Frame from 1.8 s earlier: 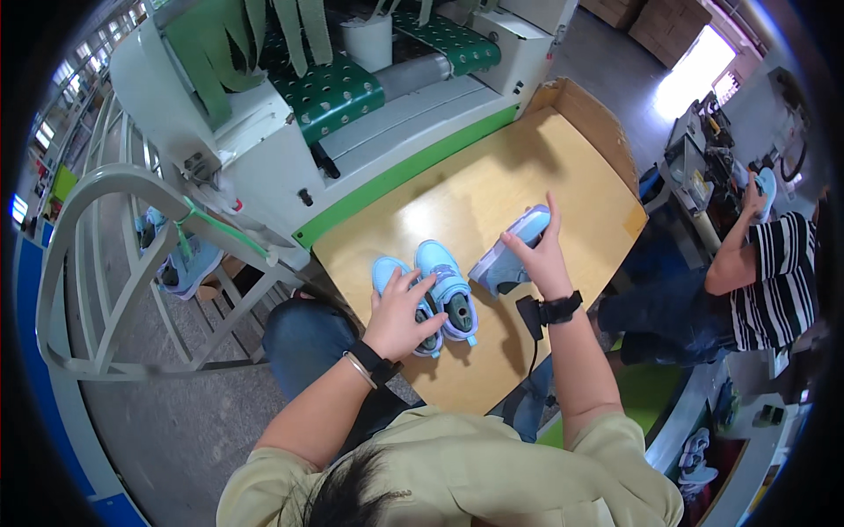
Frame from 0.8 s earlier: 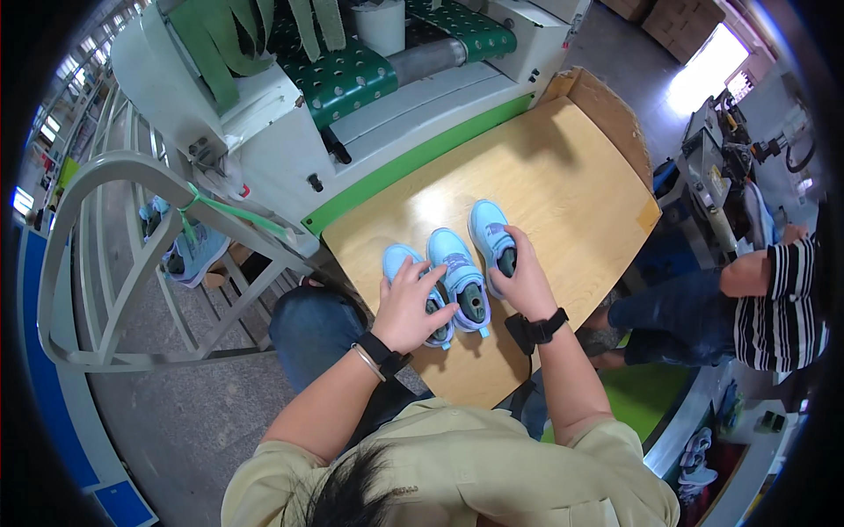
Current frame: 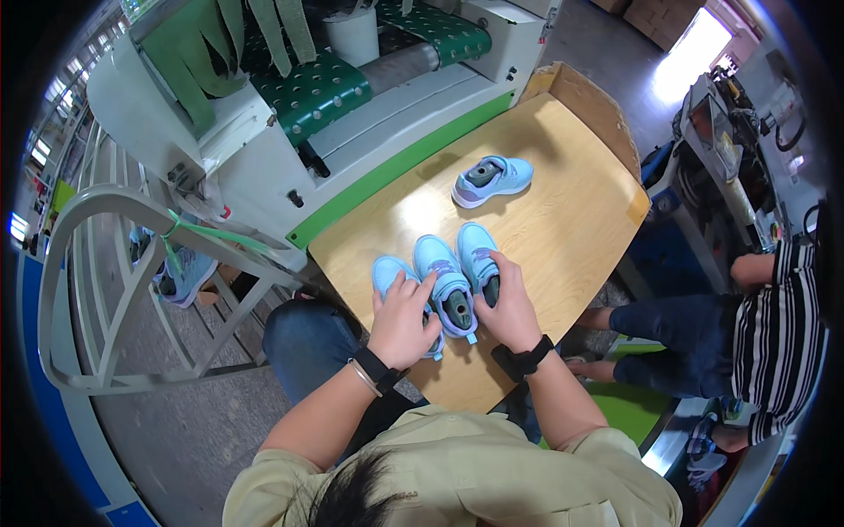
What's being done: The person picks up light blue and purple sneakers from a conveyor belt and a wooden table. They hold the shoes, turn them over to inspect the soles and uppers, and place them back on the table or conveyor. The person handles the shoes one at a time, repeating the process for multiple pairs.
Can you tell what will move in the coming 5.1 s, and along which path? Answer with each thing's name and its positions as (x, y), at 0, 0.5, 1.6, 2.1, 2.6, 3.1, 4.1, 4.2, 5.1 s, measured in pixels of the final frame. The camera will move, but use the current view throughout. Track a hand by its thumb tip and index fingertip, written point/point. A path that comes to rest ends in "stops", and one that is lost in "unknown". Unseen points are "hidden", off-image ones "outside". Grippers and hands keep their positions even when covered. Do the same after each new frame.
light blue and purple sneaker: (479, 263) (484, 273) (482, 266) outside outside stops
light blue and purple sneaker: (492, 180) (487, 182) (291, 63) (331, 29) (331, 29) (331, 29) (331, 29) (331, 29) hidden
light blue and purple sneaker: hidden hidden hidden hidden (531, 254) (531, 254) (531, 254) (531, 254) (481, 277)
left hand: (433, 318)/(432, 276) (437, 317)/(432, 274) (324, 75)/(267, 63) (454, 310)/(445, 261) (458, 309)/(447, 267) (450, 309)/(443, 267) (454, 307)/(445, 268) (453, 306)/(444, 267) (447, 310)/(441, 278)
right hand: (482, 296)/(495, 253) (501, 205)/(511, 167) (480, 302)/(502, 259) (447, 24)/outside (458, 277)/(453, 251) (465, 165)/(477, 133) (591, 259)/(599, 244) (589, 256)/(599, 243) (470, 287)/(469, 268)

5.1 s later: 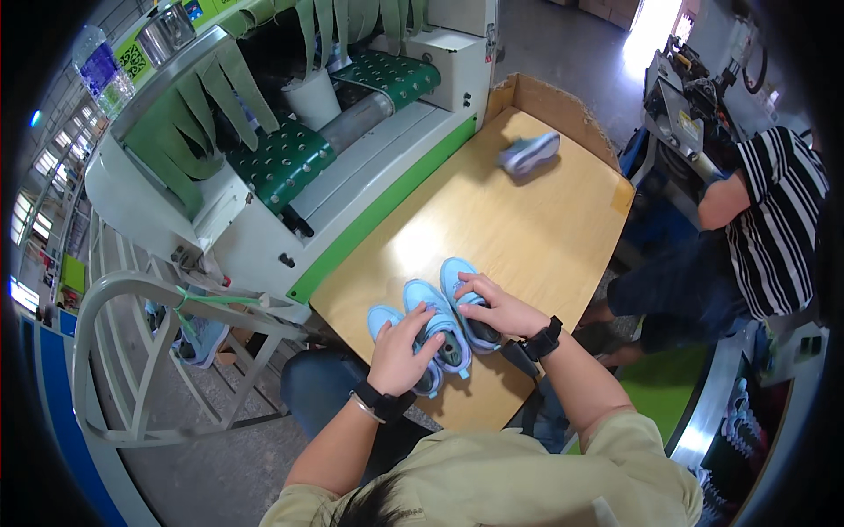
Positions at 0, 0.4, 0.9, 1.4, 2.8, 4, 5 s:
light blue and purple sneaker: (529, 153) (481, 154) (508, 197) (549, 277) (511, 285) (497, 282) (503, 295)
light blue and purple sneaker: hidden hidden hidden hidden hidden (503, 144) (461, 241)
left hand: (441, 340)/(432, 311) (445, 345)/(431, 314) (449, 343)/(433, 310) (443, 339)/(429, 309) (424, 330)/(418, 306) (437, 341)/(425, 312) (414, 267)/(406, 244)
right hand: (460, 314)/(458, 297) (473, 186)/(481, 152) (528, 224)/(535, 208) (543, 288)/(563, 260) (489, 286)/(507, 263) (501, 275)/(509, 264) (500, 264)/(500, 222)

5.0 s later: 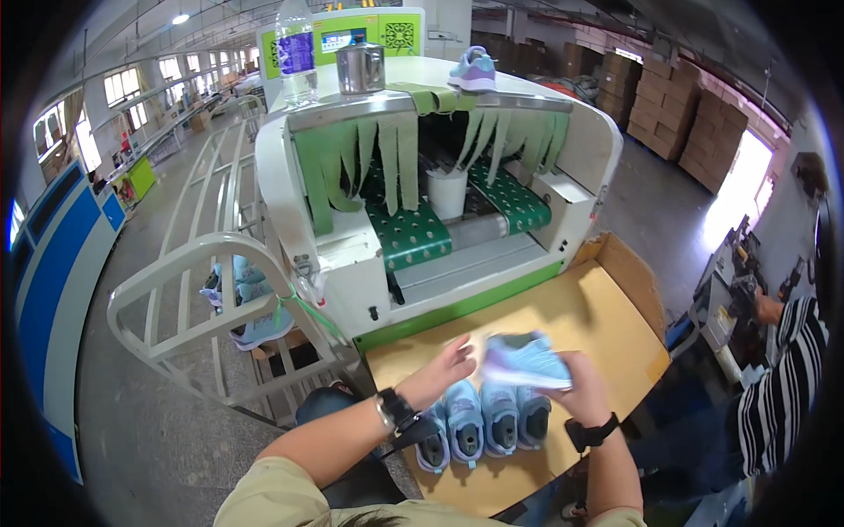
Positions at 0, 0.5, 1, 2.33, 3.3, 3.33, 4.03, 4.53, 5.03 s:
light blue and purple sneaker: (533, 416) (534, 404) (539, 176) (494, 170) (494, 170) (494, 170) (494, 170) hidden hidden
light blue and purple sneaker: (525, 361) (423, 211) (438, 195) (438, 195) (438, 195) (438, 195) hidden hidden hidden
light blue and purple sneaker: hidden hidden (613, 270) (545, 394) (529, 415) stops
left hand: (476, 367)/(474, 346) (443, 231)/(397, 200) (487, 443)/(501, 397) (471, 459)/(484, 427) unknown
right hand: (541, 391)/(556, 358) (524, 431)/(553, 404) (539, 203)/(556, 169) (539, 420)/(571, 390) (519, 430)/(547, 410) stops

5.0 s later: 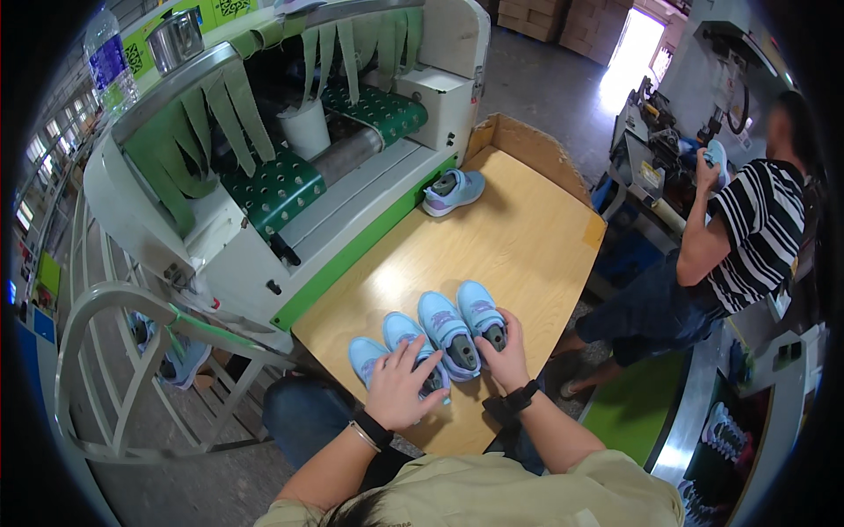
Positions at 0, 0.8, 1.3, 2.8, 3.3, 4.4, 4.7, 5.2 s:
light blue and purple sneaker: (483, 319) (463, 318) stops
light blue and purple sneaker: (454, 192) (440, 206) (487, 273) (494, 288) stops
left hand: (445, 391)/(438, 353) (425, 376)/(416, 351) (425, 372)/(417, 347) (411, 373)/(402, 348) (401, 366)/(394, 342) (405, 371)/(397, 346) (412, 373)/(404, 347) (417, 374)/(410, 347)
right hand: (478, 339)/(497, 310) (438, 192)/(451, 183) (497, 280)/(492, 258) (483, 311)/(486, 290) (479, 310)/(483, 288) (480, 311)/(484, 289) (486, 312)/(491, 290) (489, 312)/(495, 289)

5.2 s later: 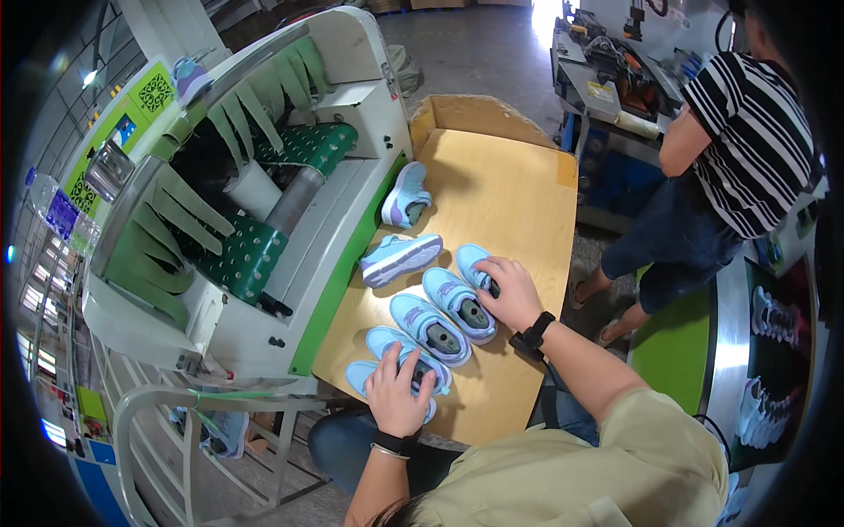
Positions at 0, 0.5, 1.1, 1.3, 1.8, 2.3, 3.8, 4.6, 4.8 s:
light blue and purple sneaker: (459, 304) (459, 304) (459, 304) (459, 304) (459, 304) (459, 304) (453, 305) (450, 304) (458, 275)
light blue and purple sneaker: (479, 273) (483, 285) (483, 285) (484, 283) (486, 278) (313, 122) (268, 148) stops
light blue and purple sneaker: (406, 195) (406, 195) (385, 199) (368, 293) (230, 267) (177, 260) stops
light blue and purple sneaker: hidden hidden hidden hidden (560, 121) (560, 121) (266, 275) (214, 269) (196, 256)
left hand: (432, 375)/(417, 353) (436, 369)/(420, 349) (429, 357)/(403, 330) (391, 328)/(390, 300) (237, 281)/(271, 248) (284, 290)/(303, 265) (239, 290)/(280, 243) (244, 287)/(280, 257) (268, 291)/(300, 268)
right hand: (483, 291)/(480, 268) (430, 181)/(443, 192) (400, 193)/(417, 180) (421, 293)/(424, 247) (501, 306)/(506, 267) (348, 149)/(348, 99) (469, 330)/(472, 286) (475, 323)/(480, 280) (492, 280)/(495, 244)

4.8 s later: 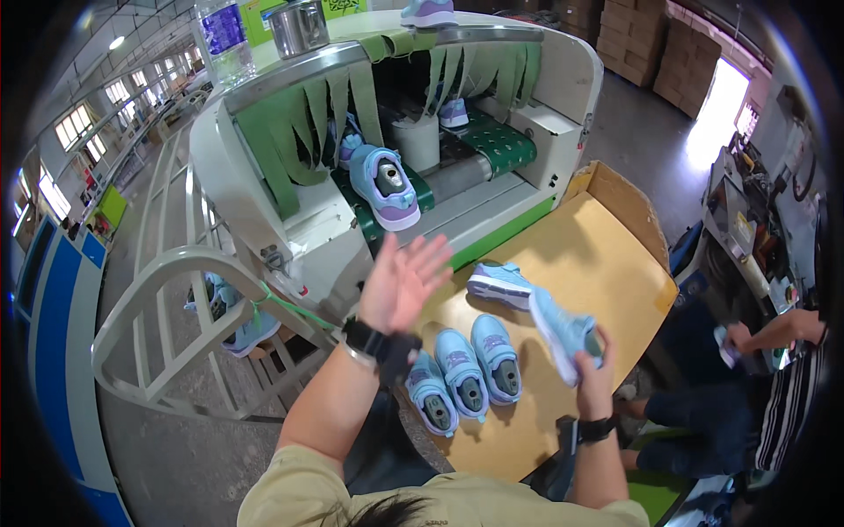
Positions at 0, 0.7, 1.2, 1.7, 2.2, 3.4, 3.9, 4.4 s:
light blue and purple sneaker: (567, 335) (487, 128) (487, 128) (487, 128) (487, 128) (487, 128) (487, 128) hidden
light blue and purple sneaker: (502, 286) (502, 286) (557, 297) (438, 368) (437, 363) (497, 358) stops
light blue and purple sneaker: (729, 345) (729, 345) (729, 345) (552, 253) (536, 350) (567, 359) (567, 359) (579, 351)
light blue and purple sneaker: hidden hidden (787, 254) hidden hidden (553, 277) (529, 345) (395, 195)
left hand: (393, 241)/(430, 239) (484, 406)/(489, 368) (484, 381)/(478, 344) (398, 368)/(444, 370) (406, 368)/(445, 364) (467, 399)/(462, 356) (462, 328)/(519, 340) (368, 204)/(411, 198)
right hand: (576, 352)/(593, 324) (490, 266)/(505, 220) (550, 331)/(594, 286) (539, 235)/(570, 213) (534, 381)/(536, 333) (569, 300)/(575, 281) (572, 346)/(600, 300) (579, 370)/(605, 341)

